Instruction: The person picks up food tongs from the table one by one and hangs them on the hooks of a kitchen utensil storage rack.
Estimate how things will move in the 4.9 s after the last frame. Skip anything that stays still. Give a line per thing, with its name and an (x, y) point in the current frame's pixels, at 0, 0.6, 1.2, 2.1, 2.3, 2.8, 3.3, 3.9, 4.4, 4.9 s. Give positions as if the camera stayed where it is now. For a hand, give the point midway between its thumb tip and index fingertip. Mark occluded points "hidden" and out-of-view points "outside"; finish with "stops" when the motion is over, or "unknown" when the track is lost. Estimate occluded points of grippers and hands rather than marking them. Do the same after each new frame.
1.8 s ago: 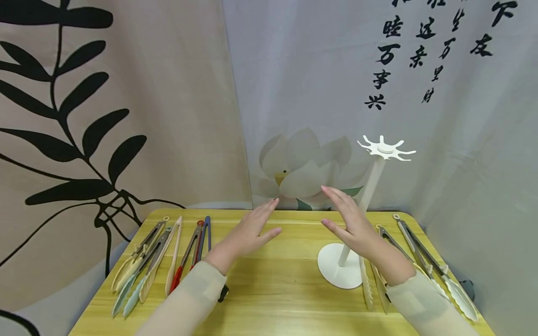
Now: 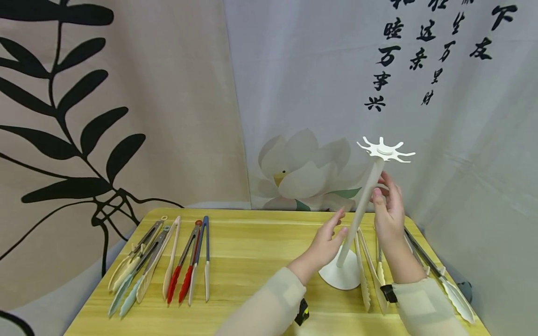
white utensil rack with hooks: (361, 209) (361, 208) (360, 208) (357, 207) (353, 207) (346, 206) (338, 205) (330, 204) (320, 203) (311, 203)
left hand: (340, 216) (352, 216) (353, 217) (350, 216) (346, 215) (340, 214) (331, 212) (322, 212) (313, 212) (306, 211)
right hand: (373, 181) (372, 176) (371, 175) (366, 173) (362, 173) (355, 173) (346, 171) (337, 170) (326, 169) (317, 169)

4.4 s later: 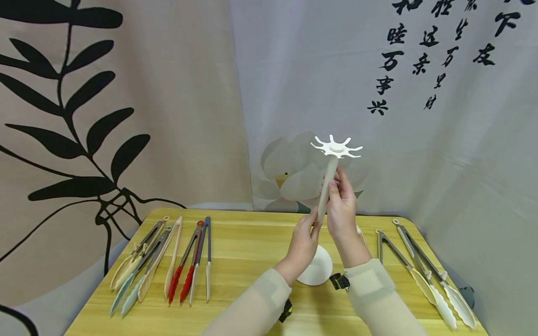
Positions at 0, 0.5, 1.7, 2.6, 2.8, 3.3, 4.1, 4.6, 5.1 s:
white utensil rack with hooks: (322, 205) (314, 204) (296, 204) (291, 204) stops
left hand: (315, 214) (308, 213) (291, 212) (285, 212) (285, 213) (286, 213) (272, 184) (267, 145) (296, 143)
right hand: (329, 172) (319, 171) (299, 171) (292, 171) (292, 171) (292, 172) (306, 195) (325, 228) (337, 246)

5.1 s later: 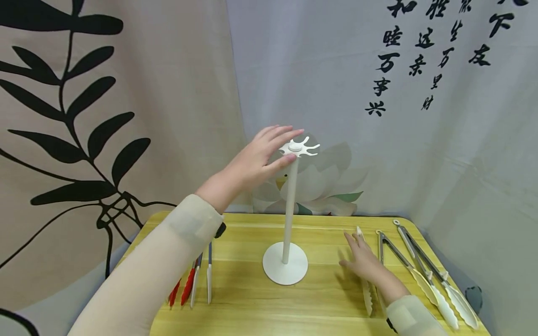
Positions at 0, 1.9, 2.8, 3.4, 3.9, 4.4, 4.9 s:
cream plastic tongs: (366, 284) (366, 276) (353, 252) (348, 235) (344, 225) (342, 216) (337, 207)
left hand: (294, 145) (297, 154) stops
right hand: (337, 246) (358, 254) (347, 238) (341, 221) (338, 214) (335, 208) (330, 201)

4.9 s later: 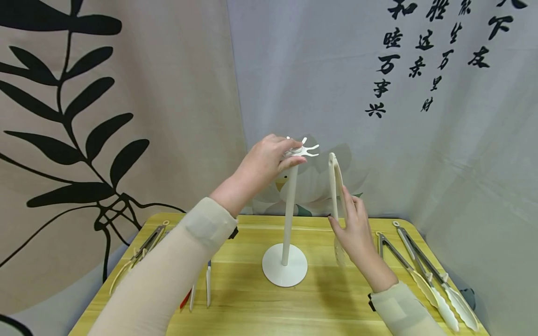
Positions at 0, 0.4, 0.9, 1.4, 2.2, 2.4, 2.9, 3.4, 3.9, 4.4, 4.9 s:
cream plastic tongs: (338, 208) (335, 200) (331, 192) (330, 190) (329, 189) (327, 187) (324, 187) (320, 187) (316, 190) (313, 190) (306, 186)
right hand: (331, 202) (328, 196) (324, 189) (323, 187) (321, 188) (320, 189) (317, 190) (313, 192) (308, 197) (306, 200) (316, 210)

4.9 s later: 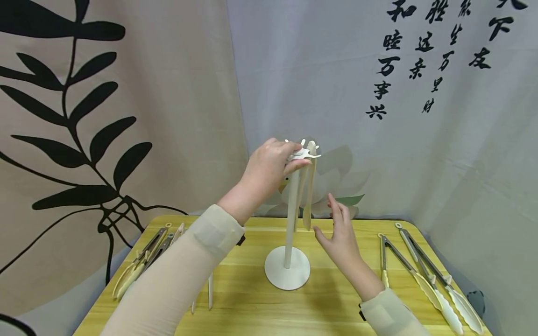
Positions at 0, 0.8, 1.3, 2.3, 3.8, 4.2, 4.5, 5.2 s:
steel tongs with pale yellow tips and ring: (398, 269) (398, 269) (398, 269) (398, 269) (393, 265) (390, 267) (387, 263) (382, 258)
right hand: (317, 212) (353, 236) (373, 243) (379, 250) (382, 258) (382, 258) (381, 253) (371, 243)

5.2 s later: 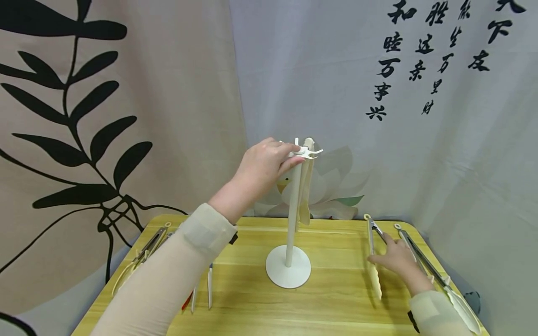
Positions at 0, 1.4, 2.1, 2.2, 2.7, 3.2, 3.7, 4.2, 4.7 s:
steel tongs with pale yellow tips and ring: (384, 257) (369, 244) (357, 232) (357, 230) (352, 223) (348, 215) (342, 208) (338, 204) (336, 200)
right hand: (370, 244) (356, 232) (346, 219) (345, 219) (341, 214) (337, 208) (330, 202) (327, 198) (325, 194)

